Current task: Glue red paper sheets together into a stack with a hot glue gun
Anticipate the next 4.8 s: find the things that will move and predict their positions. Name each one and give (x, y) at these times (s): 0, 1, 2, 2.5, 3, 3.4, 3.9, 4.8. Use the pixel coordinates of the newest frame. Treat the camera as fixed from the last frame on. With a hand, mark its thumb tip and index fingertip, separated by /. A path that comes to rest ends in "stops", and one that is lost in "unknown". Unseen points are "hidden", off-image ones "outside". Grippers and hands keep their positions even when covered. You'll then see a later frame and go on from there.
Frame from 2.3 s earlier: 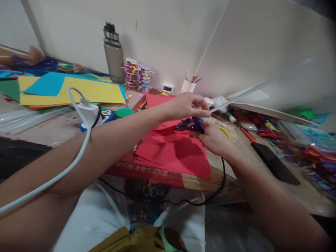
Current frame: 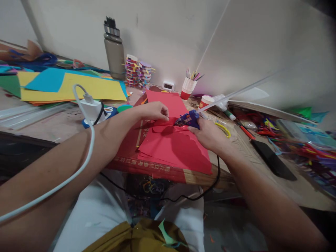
blue hot glue gun: (189, 119) (201, 123) (213, 122) (241, 122) (233, 122) (232, 129) stops
red paper sheet: (166, 107) (168, 108) (171, 107) (172, 107) (173, 109) (172, 110) stops
left hand: (167, 121)/(165, 121) (167, 120)/(166, 121) (168, 123)/(168, 124) (168, 127)/(170, 125) (171, 126)/(168, 128) (172, 130)/(177, 123) (175, 130)/(176, 129) (180, 137)/(185, 131)
right hand: (188, 127)/(190, 126) (202, 130)/(204, 132) (211, 128)/(213, 132) (232, 122)/(237, 124) (224, 117)/(224, 120) (187, 127)/(185, 119) (200, 133)/(194, 126) (197, 135)/(190, 126)

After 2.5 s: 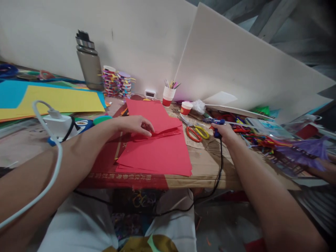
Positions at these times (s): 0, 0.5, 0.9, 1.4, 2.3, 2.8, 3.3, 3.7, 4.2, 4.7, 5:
blue hot glue gun: (216, 125) (210, 125) (210, 132) stops
left hand: (150, 136)/(153, 134) (153, 135)/(151, 137) (155, 138)/(160, 131) (158, 138)/(159, 137) (162, 144)/(168, 138) (165, 147)/(170, 138) (163, 143)/(168, 139) (159, 136)/(160, 136) (156, 144)/(162, 129) unknown
right hand: (210, 125)/(214, 126) (203, 121)/(204, 124) (169, 134)/(167, 126) (181, 138)/(177, 132) (179, 141)/(172, 132) (181, 139)/(172, 134) (185, 136)/(178, 133) (181, 138)/(173, 136) (172, 147)/(164, 137) (180, 142)/(169, 140) (182, 137)/(173, 126)

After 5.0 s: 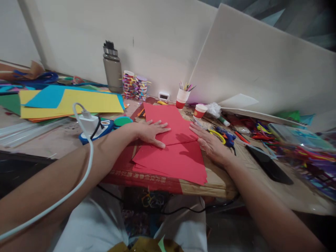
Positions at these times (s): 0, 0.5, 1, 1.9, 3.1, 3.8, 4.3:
left hand: (164, 149)/(171, 129) (168, 148)/(173, 130) (171, 145)/(173, 129) (164, 143)/(166, 138) (167, 138)/(165, 138) stops
right hand: (197, 140)/(188, 128) (188, 144)/(179, 138) (183, 138)/(178, 126) (177, 142)/(172, 135) (175, 139)/(173, 138) (225, 133)/(234, 134) unknown

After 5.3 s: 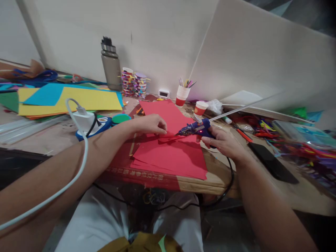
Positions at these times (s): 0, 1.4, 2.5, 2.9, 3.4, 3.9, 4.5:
blue hot glue gun: (197, 129) (183, 133) (189, 135) (189, 135) (191, 135) (186, 134) (185, 135)
right hand: (202, 138)/(201, 137) (185, 142)/(181, 137) (192, 144)/(188, 139) (193, 143)/(190, 141) (195, 143)/(195, 144) (190, 143)/(188, 140) (188, 144)/(186, 143)

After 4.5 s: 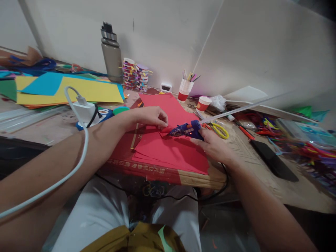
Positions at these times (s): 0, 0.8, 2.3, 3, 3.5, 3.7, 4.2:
blue hot glue gun: (187, 130) (183, 126) (202, 125) (204, 125) (195, 128) (190, 129) (186, 128)
right hand: (190, 139)/(188, 138) (186, 136)/(181, 134) (202, 132)/(202, 132) (204, 132)/(204, 132) (196, 136)/(196, 136) (191, 138)/(190, 137) (188, 137)/(185, 134)

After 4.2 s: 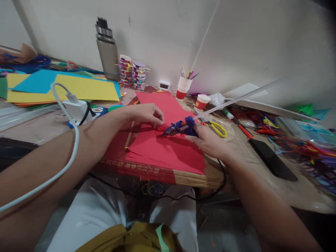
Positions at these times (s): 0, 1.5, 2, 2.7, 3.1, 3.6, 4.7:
blue hot glue gun: (182, 127) (228, 117) (234, 122) (230, 124) (233, 128) stops
left hand: (162, 127)/(160, 128) (163, 125)/(159, 128) (162, 130)/(161, 129) (162, 134)/(161, 130) (161, 137)/(162, 130) (166, 130)/(164, 128) (164, 140)/(167, 123)
right hand: (184, 136)/(182, 133) (222, 122)/(223, 122) (229, 123)/(230, 125) (230, 127)/(239, 128) (188, 130)/(185, 119) (182, 136)/(174, 129) (173, 146)/(165, 131)

